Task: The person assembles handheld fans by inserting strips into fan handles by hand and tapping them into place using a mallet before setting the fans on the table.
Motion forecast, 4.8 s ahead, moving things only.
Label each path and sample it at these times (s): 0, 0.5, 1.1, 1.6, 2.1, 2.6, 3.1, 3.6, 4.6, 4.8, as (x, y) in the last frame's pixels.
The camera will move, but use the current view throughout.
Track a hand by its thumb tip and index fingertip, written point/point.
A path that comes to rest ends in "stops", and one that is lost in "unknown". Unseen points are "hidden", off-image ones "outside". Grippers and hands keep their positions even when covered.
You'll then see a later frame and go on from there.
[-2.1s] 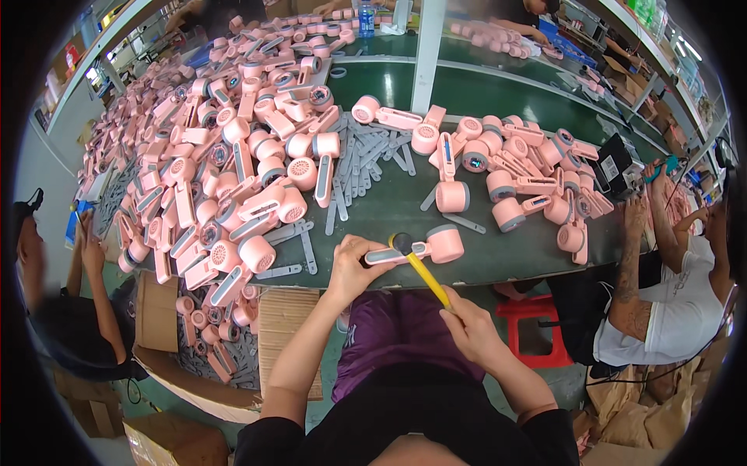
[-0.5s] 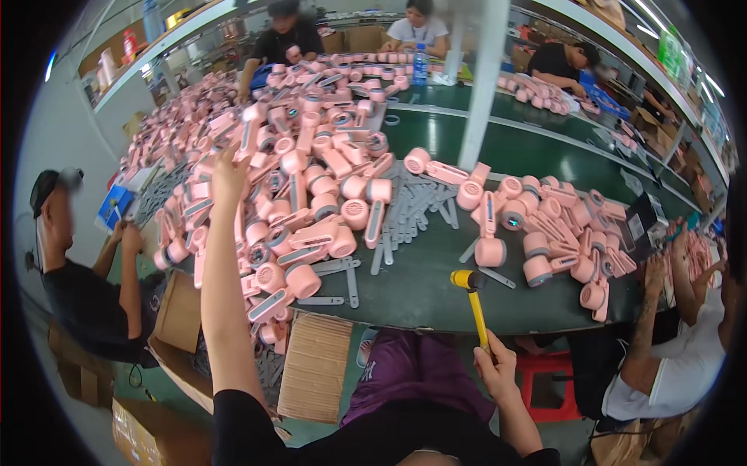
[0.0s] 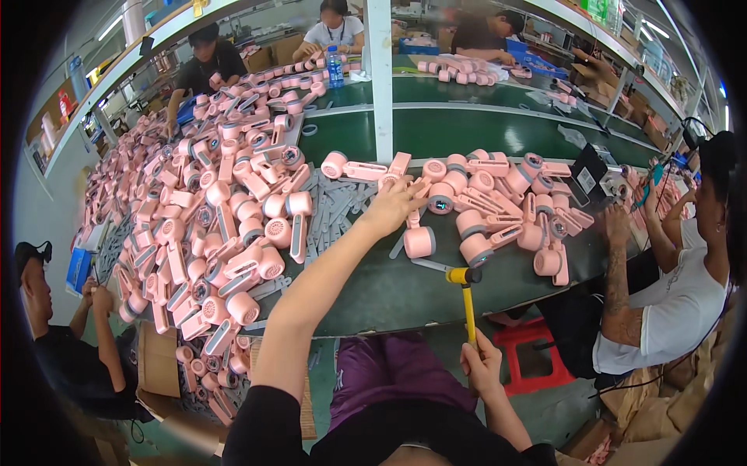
yellow mallet with black tip: (468, 303) (474, 304) (483, 300) (456, 304) (406, 299) (394, 291) (378, 310) (357, 324) (413, 290) (443, 290)
pink handheld fan: (417, 226) (364, 272) (357, 289) (364, 283) (365, 281) (368, 281) (368, 284) (373, 281) (175, 170) hidden
gray plastic strip: (432, 264) (432, 264) (440, 266) (344, 294) (349, 291) (348, 293) (340, 302) (346, 295) (170, 182) hidden
left hand: (404, 212)/(422, 202) (353, 283)/(346, 269) (441, 274)/(437, 266) (348, 292)/(345, 285) (350, 292)/(346, 285) (352, 296)/(346, 288) (347, 307)/(338, 298) (349, 307)/(339, 296) (172, 202)/(161, 188) (258, 196)/(256, 192)
right hand: (464, 347)/(465, 326) (468, 346)/(471, 325) (478, 342)/(477, 322) (460, 346)/(456, 324) (427, 338)/(424, 314) (420, 326)/(414, 300) (404, 341)/(399, 318) (387, 354)/(380, 329) (427, 334)/(424, 310) (447, 332)/(447, 311)

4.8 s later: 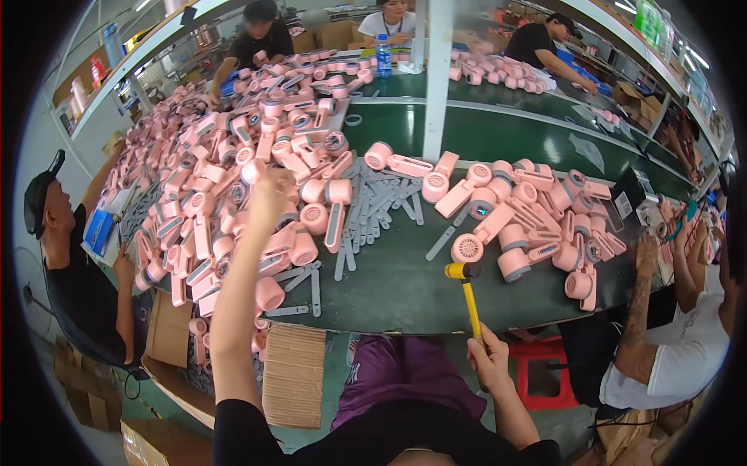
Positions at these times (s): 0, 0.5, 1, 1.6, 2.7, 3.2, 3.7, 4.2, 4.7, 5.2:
yellow mallet with black tip: (470, 299) (501, 304) (508, 312) (476, 316) (463, 317) (420, 297) (420, 296) (409, 305) (380, 316) (396, 309)
pink handheld fan: (482, 234) (482, 234) (479, 239) (409, 255) (396, 283) (395, 281) (393, 280) stops
gray plastic strip: (440, 242) (427, 223) (412, 255) (389, 299) (375, 285) (376, 286) (375, 286) (365, 293) (373, 288) (372, 285)
left hand: (291, 181)/(290, 176) (425, 222)/(419, 220) (484, 233)/(473, 216) (378, 296)/(381, 292) (373, 284)/(373, 271) (376, 287)/(377, 275) (378, 288)/(377, 276) (367, 302)/(359, 291) (369, 303)/(358, 292) (371, 299)/(362, 289)
right hand: (468, 343)/(471, 321) (494, 346)/(498, 324) (499, 353)/(502, 333) (474, 359)/(475, 338) (464, 363)/(463, 341) (440, 329)/(441, 303) (439, 331)/(439, 305) (426, 345)/(426, 318) (407, 351)/(405, 327) (421, 345)/(418, 321)

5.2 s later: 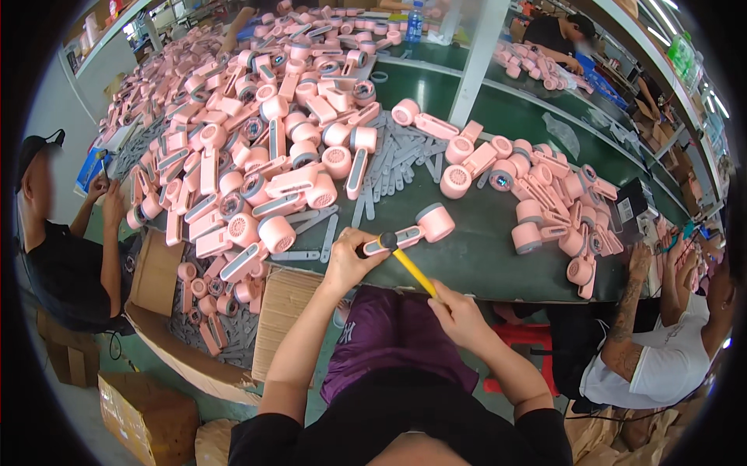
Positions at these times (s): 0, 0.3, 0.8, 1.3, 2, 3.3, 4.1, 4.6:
yellow mallet with black tip: (411, 268) (427, 266) (455, 259) (482, 280) (481, 274) (506, 271) (495, 278) (476, 279)
pink handheld fan: (413, 233) (408, 234) (245, 82) hidden hidden hidden hidden hidden
pink handheld fan: (468, 171) (468, 171) (468, 171) (456, 176) (384, 208) (372, 227) (377, 239) (379, 241)
gray plastic strip: hidden hidden hidden hidden (468, 224) hidden (364, 245) (359, 247)
left hand: (384, 256)/(376, 245) (380, 250)/(374, 237) (255, 108)/(248, 90) (470, 180)/(475, 152) (418, 215)/(420, 204) (479, 245)/(481, 236) (380, 251)/(369, 239) (361, 250)/(360, 235)
right hand: (432, 307)/(432, 283) (441, 308)/(441, 285) (459, 304)/(462, 281) (475, 321)/(479, 302) (476, 315)/(476, 298) (496, 314)/(498, 294) (487, 324)/(486, 301) (472, 326)/(470, 303)

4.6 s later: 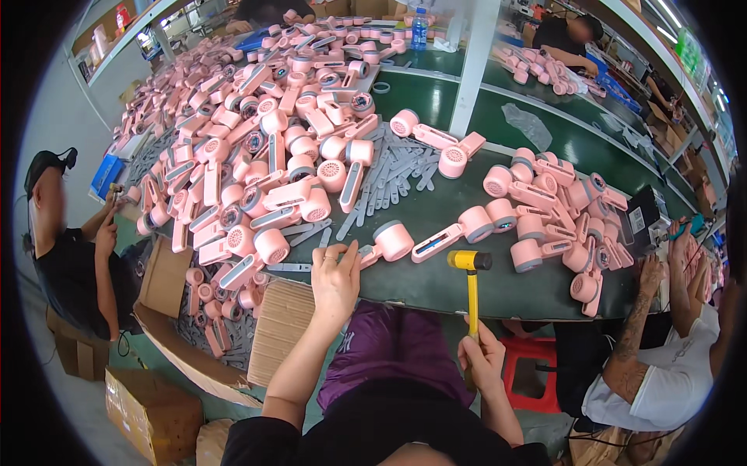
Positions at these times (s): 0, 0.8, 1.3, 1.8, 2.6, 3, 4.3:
yellow mallet with black tip: (473, 291) (403, 265) (390, 262) (361, 268) (356, 272) (368, 285) (408, 264)
pink handheld fan: (375, 250) (380, 250) (376, 243) (365, 232) (367, 224) (387, 239) (383, 251)
gray plastic strip: (354, 256) (359, 259) hidden hidden hidden (370, 246) (363, 260)
left hand: (355, 259)/(354, 244) (361, 259)/(358, 255) (349, 253)/(345, 247) (343, 253)/(326, 237) (343, 241)/(334, 229) (362, 264)/(349, 257) (269, 263)/(254, 251)
right hand: (466, 340)/(465, 316) (425, 302)/(425, 277) (407, 297)/(408, 272) (379, 303)/(379, 283) (374, 303)/(374, 287) (386, 325)/(388, 303) (415, 310)/(415, 289)

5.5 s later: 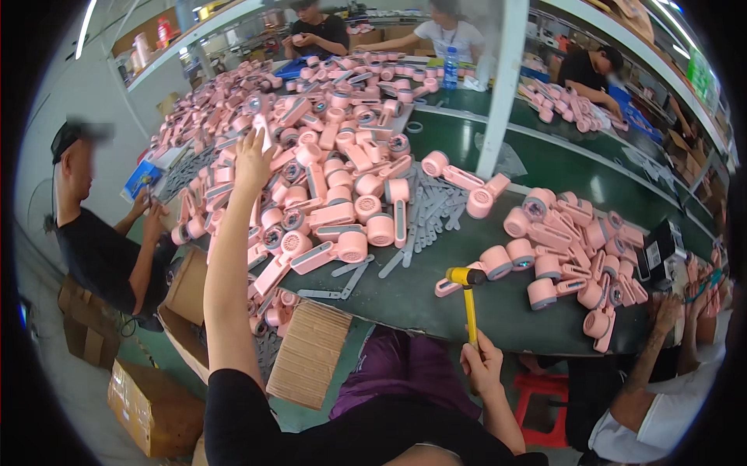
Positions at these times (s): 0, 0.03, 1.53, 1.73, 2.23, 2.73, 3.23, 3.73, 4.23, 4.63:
yellow mallet with black tip: (469, 305) (473, 306) (510, 326) (506, 327) (504, 327) (496, 326) (488, 297) (480, 299) (451, 314) (430, 320)
pink handheld fan: (476, 273) (476, 273) (476, 273) (470, 292) (460, 286) (458, 286) stops
gray plastic strip: hidden hidden (425, 270) (448, 299) (435, 284) (434, 288) (433, 288) (431, 291) (426, 292) (433, 292)
left hand: (281, 146)/(273, 129) (288, 152)/(281, 138) (434, 284)/(422, 270) (448, 311)/(440, 288) (430, 291)/(429, 273) (429, 293)/(431, 278) (430, 292)/(432, 281) (431, 296)/(427, 283) (426, 304)/(420, 293) (426, 303)/(421, 290)
right hand: (468, 347)/(468, 326) (470, 347)/(470, 327) (500, 367)/(502, 347) (497, 367)/(498, 348) (497, 368)/(498, 349) (493, 367)/(493, 347) (490, 339)/(494, 314) (485, 343)/(490, 318) (462, 353)/(466, 330) (449, 357)/(451, 334)

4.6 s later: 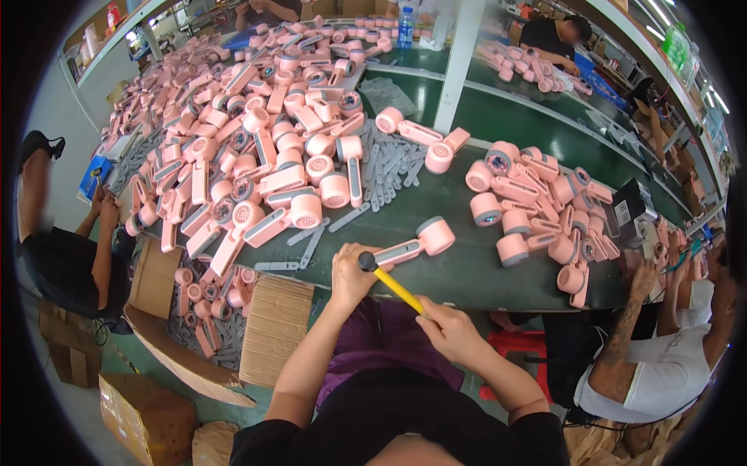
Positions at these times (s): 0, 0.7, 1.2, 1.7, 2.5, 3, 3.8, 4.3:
yellow mallet with black tip: (393, 284) (417, 274) (444, 267) (516, 301) (529, 303) (521, 300) (483, 280) (469, 291)
pink handheld fan: (414, 246) (407, 241) (213, 84) hidden hidden hidden hidden hidden
pink handheld fan: hidden hidden hidden hidden (517, 197) (387, 246) (402, 261) (399, 253)
left hand: (387, 265)/(380, 252) (378, 260)/(370, 247) (221, 112)/(214, 107) (516, 245)/(519, 226) (532, 208)/(534, 197) (403, 254)/(389, 227) (348, 215)/(345, 214) (385, 253)/(390, 244)
right hand: (420, 321)/(418, 297) (437, 315)/(436, 292) (449, 310)/(451, 289) (494, 337)/(503, 318) (510, 340)/(518, 322) (503, 337)/(508, 318) (472, 324)/(475, 301) (462, 335)/(469, 312)

